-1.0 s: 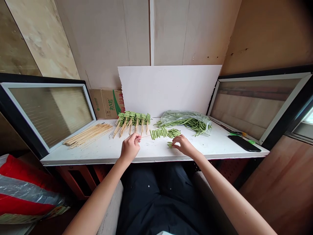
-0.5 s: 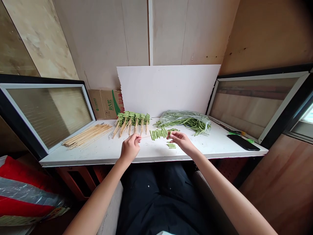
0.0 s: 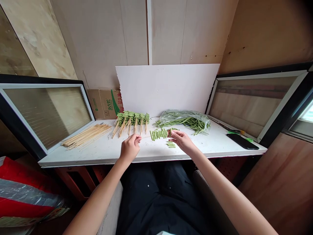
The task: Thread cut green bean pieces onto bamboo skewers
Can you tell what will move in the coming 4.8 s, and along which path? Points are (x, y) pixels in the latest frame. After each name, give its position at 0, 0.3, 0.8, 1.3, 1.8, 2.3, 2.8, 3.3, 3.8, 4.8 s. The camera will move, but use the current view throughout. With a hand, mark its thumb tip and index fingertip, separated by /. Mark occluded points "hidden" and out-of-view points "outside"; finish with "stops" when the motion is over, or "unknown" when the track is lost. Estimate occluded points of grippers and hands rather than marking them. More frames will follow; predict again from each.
bamboo skewer loaded with green beans: (156, 134) (157, 135) (157, 135) (156, 135) (156, 135) (156, 136) (156, 135) (156, 135) (156, 133) (155, 126)
cut green bean piece: (170, 133) (170, 133) (170, 133) (170, 133) (170, 133) (167, 133) (168, 133) (167, 132) (166, 131) (164, 117)
left hand: (137, 139)/(140, 139) (137, 139)/(140, 139) (136, 139)/(140, 139) (136, 139)/(140, 139) (136, 140)/(140, 140) (135, 140)/(140, 140) (135, 141)/(140, 140) (135, 142)/(140, 140) (136, 139)/(140, 139) (144, 145)/(142, 145)

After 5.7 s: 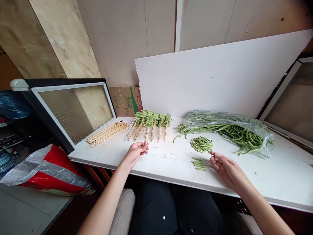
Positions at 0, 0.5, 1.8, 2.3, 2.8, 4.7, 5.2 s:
bamboo skewer loaded with green beans: (149, 125) (155, 118) hidden hidden hidden hidden hidden
left hand: (149, 147)/(148, 146) (156, 126)/(154, 127) unknown
right hand: (215, 154)/(211, 153) (218, 154)/(213, 153) (220, 154)/(216, 156) (215, 152)/(210, 155) (212, 154)/(208, 157) (211, 157)/(206, 158) (211, 157)/(205, 158)

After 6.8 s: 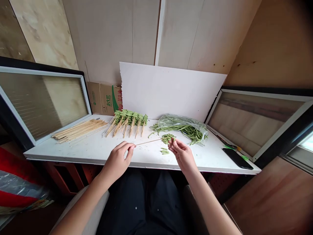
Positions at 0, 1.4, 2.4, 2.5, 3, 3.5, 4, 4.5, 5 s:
thin bamboo skewer: (149, 142) (153, 148) (150, 152) (153, 154) (154, 149) (157, 152) (157, 153) (155, 151) (151, 149)
cut green bean piece: (171, 141) (178, 144) (173, 150) (167, 152) (166, 147) (163, 149) (160, 152) (158, 152) (154, 148)
left hand: (133, 147)/(136, 149) (135, 153)/(139, 153) (121, 158)/(133, 157) (122, 158)/(134, 159) (132, 153)/(136, 154) (128, 160)/(139, 160) (130, 162)/(139, 162) (131, 162)/(139, 161) (129, 159)/(137, 158)
right hand: (173, 141)/(172, 139) (178, 145)/(175, 144) (170, 152)/(171, 151) (166, 155)/(167, 154) (167, 151)/(166, 151) (164, 152)/(164, 155) (160, 154)/(161, 156) (160, 157)/(160, 152) (169, 155)/(166, 152)

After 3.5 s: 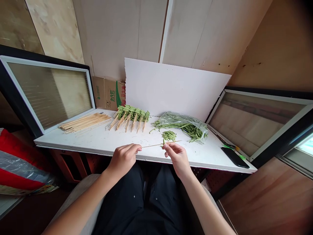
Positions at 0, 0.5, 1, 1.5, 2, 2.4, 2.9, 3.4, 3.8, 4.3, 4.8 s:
thin bamboo skewer: (157, 145) (157, 146) (155, 145) (152, 143) stops
cut green bean piece: (164, 142) (161, 145) (158, 145) (155, 142) (152, 139) stops
cut green bean piece: hidden hidden hidden hidden (166, 146) (173, 137) (171, 136) stops
right hand: (164, 145)/(164, 147) (160, 146)/(161, 148) (160, 150)/(160, 145) (169, 150)/(166, 148) (168, 145)/(167, 147) (173, 138)/(171, 137) (172, 137)/(168, 136) (171, 137)/(168, 137) stops

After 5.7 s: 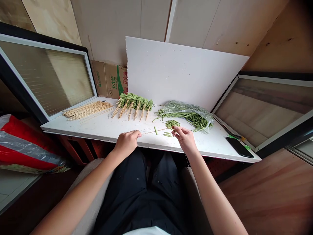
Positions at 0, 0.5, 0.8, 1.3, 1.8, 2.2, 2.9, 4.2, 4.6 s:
cut green bean piece: (173, 128) (160, 131) (160, 131) (159, 131) (157, 130) stops
cut green bean piece: hidden hidden hidden hidden hidden (168, 137) (173, 129) stops
right hand: (175, 127)/(174, 131) (162, 132)/(160, 136) (161, 133)/(160, 136) (163, 134)/(160, 134) (170, 137)/(166, 135) (169, 137)/(168, 137) (175, 128)/(172, 129) stops

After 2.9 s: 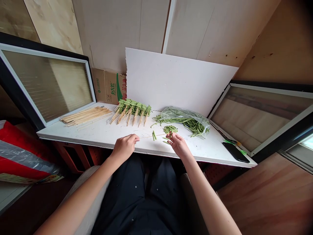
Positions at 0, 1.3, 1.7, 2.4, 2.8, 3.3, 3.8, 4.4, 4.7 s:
cut green bean piece: (171, 134) (171, 135) (170, 135) (168, 136) (168, 135) (168, 135) (175, 130) (171, 134) (160, 137)
left hand: (132, 140)/(138, 141) (132, 140)/(138, 142) (130, 142)/(137, 143) (129, 142)/(136, 142) (129, 142)/(135, 142) (131, 144)/(136, 145) (139, 142)/(141, 144) (133, 141)/(138, 143) (135, 141)/(139, 144)
right hand: (172, 134)/(169, 135) (172, 133)/(169, 134) (171, 133)/(168, 134) (168, 134)/(166, 135) (168, 134)/(167, 136) (169, 134)/(167, 136) (175, 130)/(173, 131) (171, 133)/(169, 136) (161, 137)/(160, 141)

